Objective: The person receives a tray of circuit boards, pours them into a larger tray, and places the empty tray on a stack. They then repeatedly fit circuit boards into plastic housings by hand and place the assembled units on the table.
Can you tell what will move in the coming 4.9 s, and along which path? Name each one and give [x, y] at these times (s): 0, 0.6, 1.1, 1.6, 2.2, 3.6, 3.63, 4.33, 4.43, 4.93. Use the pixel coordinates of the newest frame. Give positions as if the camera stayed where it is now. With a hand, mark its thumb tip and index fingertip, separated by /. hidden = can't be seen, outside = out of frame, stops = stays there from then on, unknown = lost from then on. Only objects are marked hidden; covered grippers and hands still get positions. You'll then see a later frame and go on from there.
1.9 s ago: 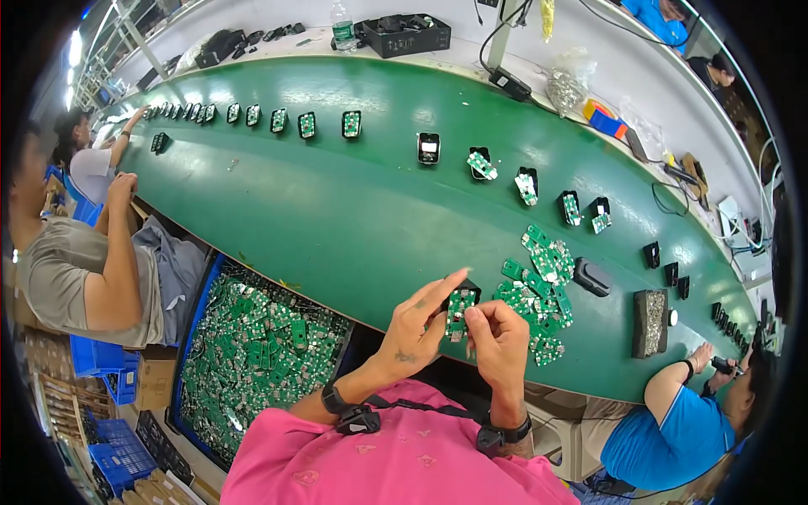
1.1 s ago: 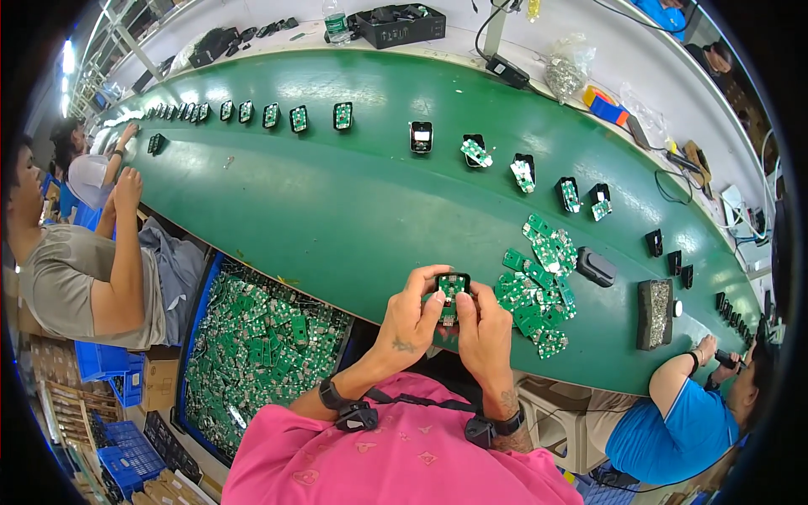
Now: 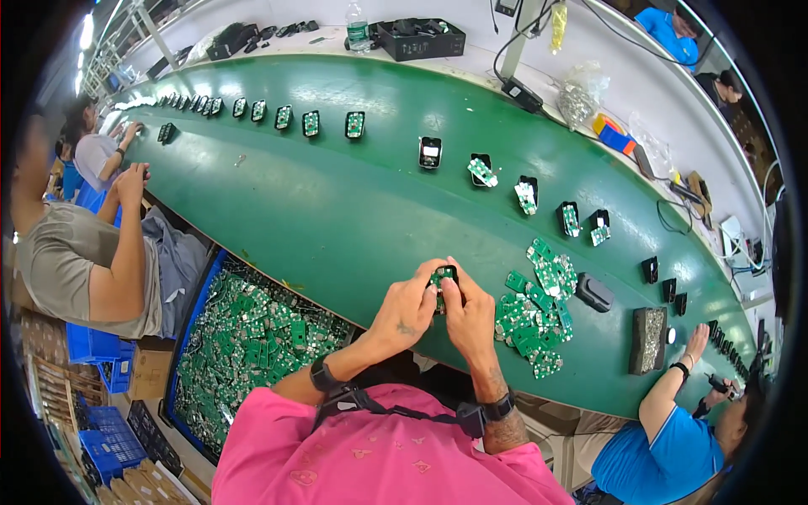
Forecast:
black housing with fitted circuit board: [443, 284] [412, 219] [391, 136] stops
black plastic housing: [429, 153] [429, 153] [429, 153] [425, 148] [452, 270] stops
left hand: [432, 282]/[443, 259] [404, 217]/[416, 218] [386, 134]/[385, 124] [425, 170]/[426, 140] [442, 274]/[430, 237] [446, 282]/[450, 278] [446, 282]/[449, 279] [442, 285]/[447, 279] [442, 286]/[446, 282] [444, 286]/[450, 247]
right hand: [449, 279]/[452, 259] [437, 314]/[442, 301] [438, 310]/[443, 302] [478, 314]/[480, 308] [540, 306]/[550, 294] [468, 278]/[464, 278] [466, 279]/[463, 279] [464, 281]/[464, 282] [464, 282]/[464, 282] [468, 275]/[475, 265]

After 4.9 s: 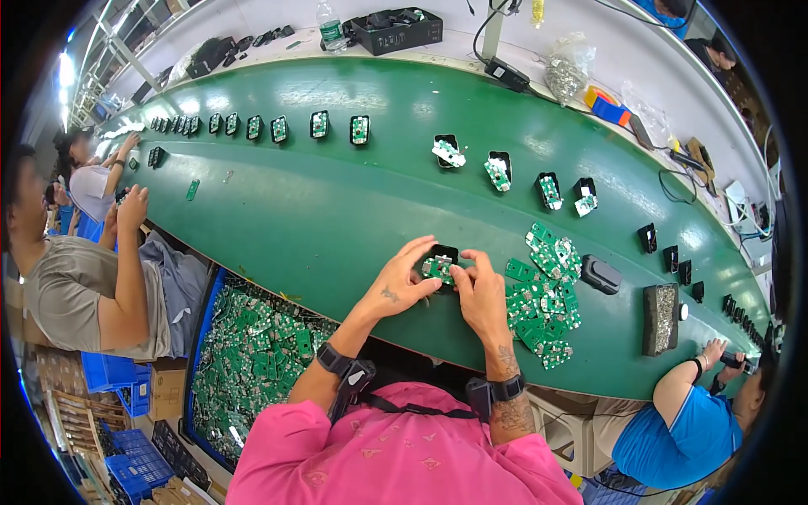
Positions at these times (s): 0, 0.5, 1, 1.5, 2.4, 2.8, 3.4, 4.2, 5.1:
black plastic housing: [442, 265] [454, 267] [459, 271] [466, 270] [472, 281] [481, 282] [465, 315] [499, 368] [489, 317]
green circuit board: [439, 269] [447, 267] [455, 282] [461, 288] [463, 303] [478, 297] [460, 319] [494, 371] [487, 324]
left hand: [431, 284]/[434, 241] [447, 278]/[448, 246] [454, 287]/[455, 249] [454, 298]/[455, 250] [456, 310]/[470, 266] [462, 307]/[477, 269] [451, 327]/[460, 283] [489, 394]/[509, 339] [467, 323]/[491, 288]
right hand: [456, 269]/[463, 258] [460, 271]/[465, 261] [469, 287]/[469, 286] [473, 301]/[475, 300] [477, 311]/[480, 310] [476, 318]/[477, 315] [471, 332]/[480, 336] [512, 375]/[505, 376] [496, 318]/[505, 326]

